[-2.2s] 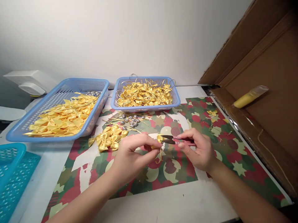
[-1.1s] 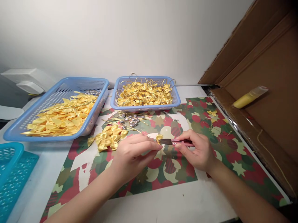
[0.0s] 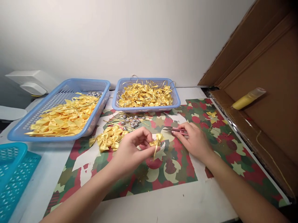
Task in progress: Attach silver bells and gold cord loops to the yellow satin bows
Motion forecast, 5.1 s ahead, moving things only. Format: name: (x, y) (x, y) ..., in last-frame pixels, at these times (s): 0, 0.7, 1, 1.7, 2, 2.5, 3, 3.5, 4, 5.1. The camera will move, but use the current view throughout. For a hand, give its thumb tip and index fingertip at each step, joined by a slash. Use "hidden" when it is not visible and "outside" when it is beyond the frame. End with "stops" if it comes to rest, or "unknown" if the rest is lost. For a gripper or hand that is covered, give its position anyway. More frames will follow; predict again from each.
pink thread snips: (176, 131) (176, 134) (176, 134) (176, 131) (179, 141) (174, 145) (175, 147) (174, 148) stops
yellow satin bow with cord loop: (157, 142) (164, 151) (164, 157) (163, 145) (159, 140) (158, 143) (160, 145) (159, 145) stops
left hand: (159, 147)/(151, 145) (162, 157)/(161, 156) (160, 158)/(159, 162) (165, 152)/(166, 139) (160, 146)/(161, 132) (157, 148)/(162, 135) (159, 150)/(163, 137) stops
right hand: (175, 132)/(178, 132) (170, 147)/(172, 151) (168, 149)/(172, 160) (176, 134)/(179, 135) (177, 143)/(183, 141) (172, 149)/(178, 145) (171, 151)/(177, 146) (170, 151)/(175, 147) (171, 151)/(175, 148) (170, 149)/(174, 150)

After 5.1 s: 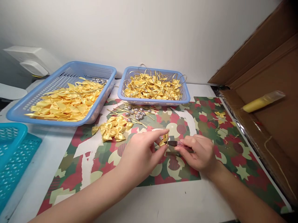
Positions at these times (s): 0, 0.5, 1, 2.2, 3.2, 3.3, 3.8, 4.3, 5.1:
pink thread snips: (180, 144) (186, 127) (192, 132) hidden hidden hidden (190, 171) stops
left hand: (162, 144)/(169, 133) (167, 141)/(164, 137) (170, 145)/(168, 129) (147, 131)/(148, 128) (152, 136)/(156, 130) (153, 137)/(154, 142) (135, 124)/(135, 131) (133, 122)/(133, 129) (140, 130)/(138, 133)
right hand: (176, 146)/(180, 147) (180, 130)/(185, 130) (178, 131)/(181, 131) (172, 133)/(172, 134) (158, 128)/(159, 130) (153, 131)/(156, 134) (179, 128)/(180, 125) (146, 152)/(147, 130) (221, 128)/(216, 127)

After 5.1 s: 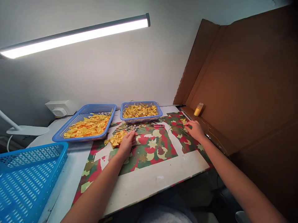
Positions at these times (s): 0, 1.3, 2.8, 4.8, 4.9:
left hand: (137, 130)/(136, 135) (136, 130)/(136, 137) (134, 132)/(133, 136) (145, 139)/(143, 141) (146, 139)/(143, 141)
right hand: (184, 126)/(182, 127) (141, 127)/(141, 126) (151, 122)/(150, 123) unknown

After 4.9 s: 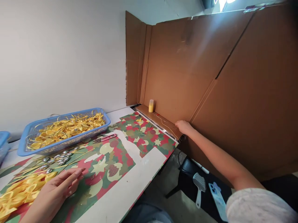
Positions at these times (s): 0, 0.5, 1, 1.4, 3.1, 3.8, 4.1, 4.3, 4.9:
long gold cord: (165, 126) (165, 126) (165, 126) (165, 126) (168, 127) (82, 136) (81, 133) (86, 143) (105, 151)
left hand: (80, 172)/(83, 173) (82, 171)/(83, 175) (83, 173)/(83, 174) (85, 172)/(85, 173) (83, 172)/(85, 175) (96, 113)/(101, 119) (84, 156)/(79, 170) (78, 180)/(73, 195) (84, 206)/outside
right hand: (175, 128)/(175, 125) (170, 124)/(170, 121) unknown

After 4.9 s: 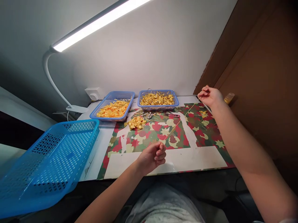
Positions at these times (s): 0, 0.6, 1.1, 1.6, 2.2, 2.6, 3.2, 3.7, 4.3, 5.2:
long gold cord: (182, 120) (181, 123) (177, 121) (186, 127) (182, 133) (182, 130) (181, 129) stops
yellow satin bow: hidden hidden hidden hidden (145, 121) (159, 118) (160, 119) (160, 120) (160, 121) (162, 122)
left hand: (163, 143)/(159, 150) (165, 145)/(166, 153) (152, 143)/(155, 151) (158, 154)/(156, 157) (142, 120)/(142, 121) (160, 113)/(160, 121) (161, 118)/(160, 117) (159, 116)/(159, 115) (160, 117)/(160, 115) (161, 119)/(161, 117)
right hand: (201, 85)/(208, 87) (201, 87)/(206, 89) (212, 85)/(218, 86) (199, 88)/(200, 86) (159, 114)/(161, 120) (161, 112)/(160, 116) (162, 115)/(161, 118) (163, 119)/(162, 121) stops

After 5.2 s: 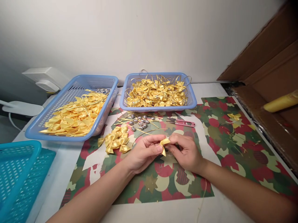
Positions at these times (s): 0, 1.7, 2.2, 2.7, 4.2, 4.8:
long gold cord: (205, 189) (210, 127) hidden hidden (164, 149) (159, 157)
yellow satin bow: (164, 145) (162, 151) (161, 153) (161, 149) stops
small silver bell: hidden hidden hidden hidden (163, 143) (159, 167)
left hand: (164, 148)/(164, 138) (160, 149)/(170, 145) (159, 152)/(171, 145) (133, 130)/(133, 131) (162, 141)/(165, 143) (162, 145)/(163, 149)
right hand: (166, 144)/(167, 150) (285, 76)/(251, 89) unknown

